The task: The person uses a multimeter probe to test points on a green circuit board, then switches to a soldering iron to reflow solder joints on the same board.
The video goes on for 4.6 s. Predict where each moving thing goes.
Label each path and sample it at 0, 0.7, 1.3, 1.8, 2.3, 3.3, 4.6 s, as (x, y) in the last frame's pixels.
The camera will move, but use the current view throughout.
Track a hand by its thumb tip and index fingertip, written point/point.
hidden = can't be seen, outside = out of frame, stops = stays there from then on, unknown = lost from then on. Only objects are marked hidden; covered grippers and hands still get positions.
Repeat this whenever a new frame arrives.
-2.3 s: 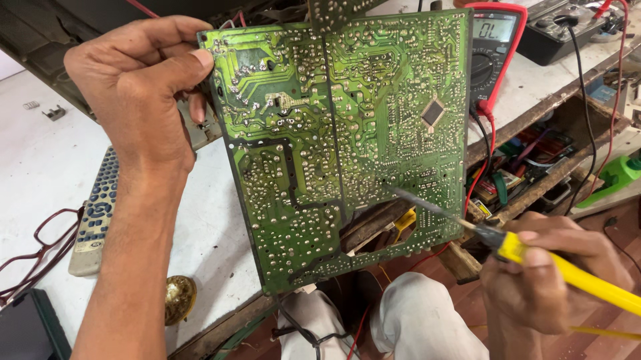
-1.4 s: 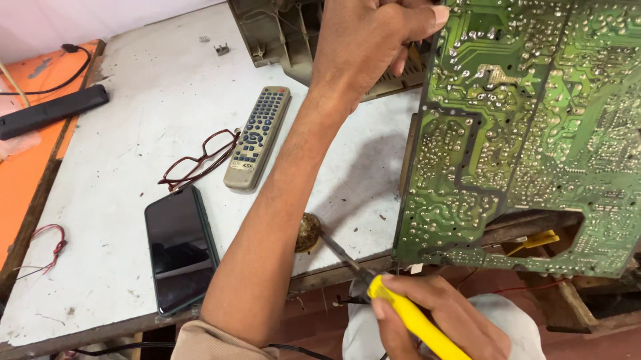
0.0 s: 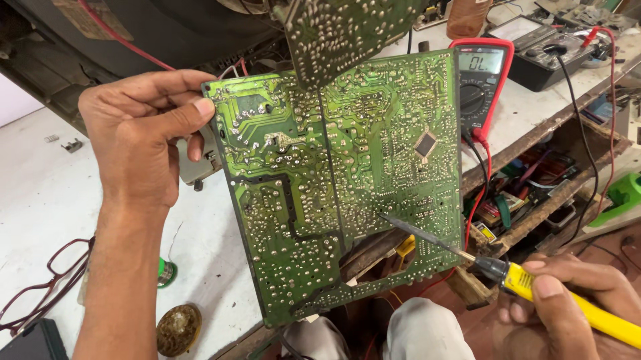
large green circuit board: (343, 182) (340, 183) (340, 190) (347, 197) (343, 198) (344, 209) (344, 209)
yellow soldering iron: (521, 282) (512, 284) (560, 264) (461, 271) (418, 302) (481, 330) (508, 239)
small green solder wire spool: (165, 272) (165, 272) (165, 272) (165, 272) (165, 272) (155, 261) (306, 297)
left hand: (207, 104)/(207, 81) (206, 105)/(207, 81) (200, 124)/(207, 91) (198, 118)/(193, 92) (191, 74)/(188, 49) (168, 256)/(147, 224) (331, 280)/(321, 274)
right hand: (555, 284)/(547, 293) (538, 286)/(535, 287) (585, 289)/(579, 267) (404, 286)/(440, 279) (365, 299)/(400, 315) (473, 346)/(486, 296) (554, 230)/(500, 222)

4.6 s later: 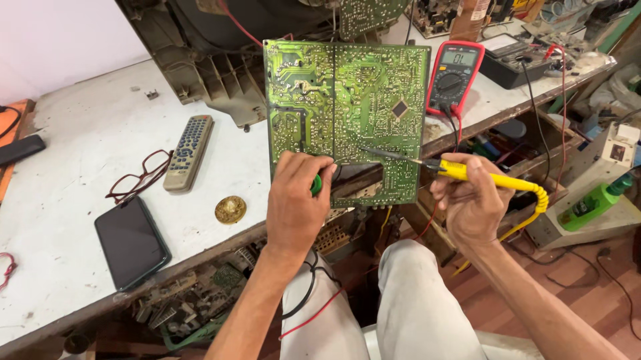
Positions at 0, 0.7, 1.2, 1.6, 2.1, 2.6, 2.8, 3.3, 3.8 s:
yellow soldering iron: (453, 170) (440, 177) (436, 178) stops
small green solder wire spool: (316, 185) (330, 174) stops
left hand: (333, 167)/(328, 160) (340, 156)/(335, 156) stops
right hand: (479, 161)/(450, 160) (460, 174)/(437, 165) (454, 176)/(433, 166) stops

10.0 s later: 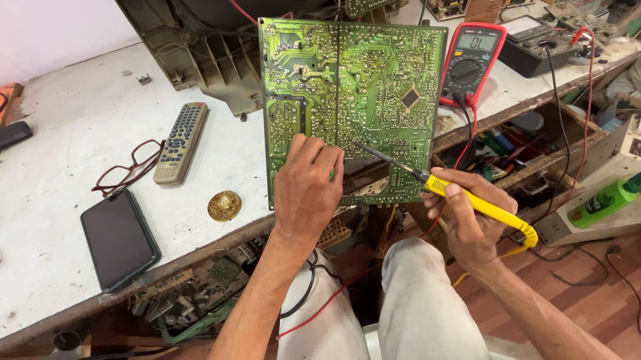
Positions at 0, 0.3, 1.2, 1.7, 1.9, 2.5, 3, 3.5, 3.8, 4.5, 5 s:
yellow soldering iron: (438, 185) (439, 186) (433, 203) (433, 201) (436, 201) (453, 196) (452, 194) (446, 194) stops
small green solder wire spool: (332, 174) (332, 176) hidden hidden (212, 200) (224, 206) (326, 179) (336, 176) stops
left hand: (342, 155)/(336, 158) (341, 156)/(334, 159) (219, 205)/(217, 202) (218, 203)/(216, 198) (219, 200)/(216, 197) (244, 186)/(241, 185) (341, 160)/(334, 159) (347, 156)/(340, 159) stops
right hand: (456, 185)/(439, 173) (456, 185)/(440, 174) (452, 203)/(435, 189) (452, 201)/(434, 189) (455, 201)/(437, 189) (474, 197)/(455, 183) (472, 195)/(454, 182) (462, 196)/(447, 182) (462, 195)/(447, 180) stops

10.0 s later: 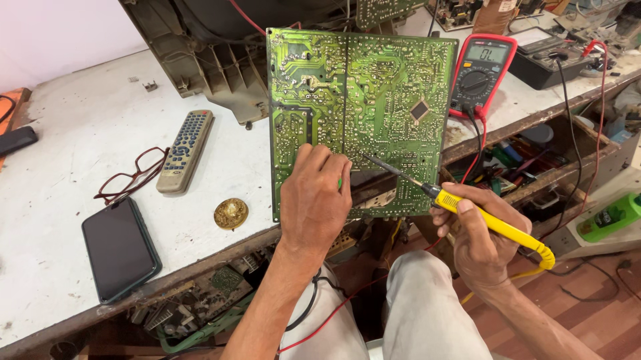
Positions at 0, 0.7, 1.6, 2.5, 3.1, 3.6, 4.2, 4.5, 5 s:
yellow soldering iron: (449, 201) (451, 203) (572, 185) (293, 204) (297, 204) (437, 232) (454, 212) (452, 211) (449, 208)
small green solder wire spool: (340, 184) (340, 185) (305, 194) (193, 208) (203, 212) (203, 214) (207, 216) (208, 215) (239, 207)
left hand: (349, 165)/(343, 166) (349, 166)/(343, 168) (324, 172)/(320, 167) (210, 192)/(203, 179) (216, 193)/(210, 177) (218, 195)/(211, 175) (219, 195)/(213, 174) (220, 194)/(213, 175) (260, 175)/(256, 162)
right hand: (466, 201)/(449, 188) (467, 203)/(451, 190) (594, 179)/(571, 173) (278, 197)/(278, 191) (276, 197)/(280, 194) (446, 218)/(430, 209) (471, 207)/(460, 198) (470, 205)/(459, 196) (468, 202)/(457, 194)

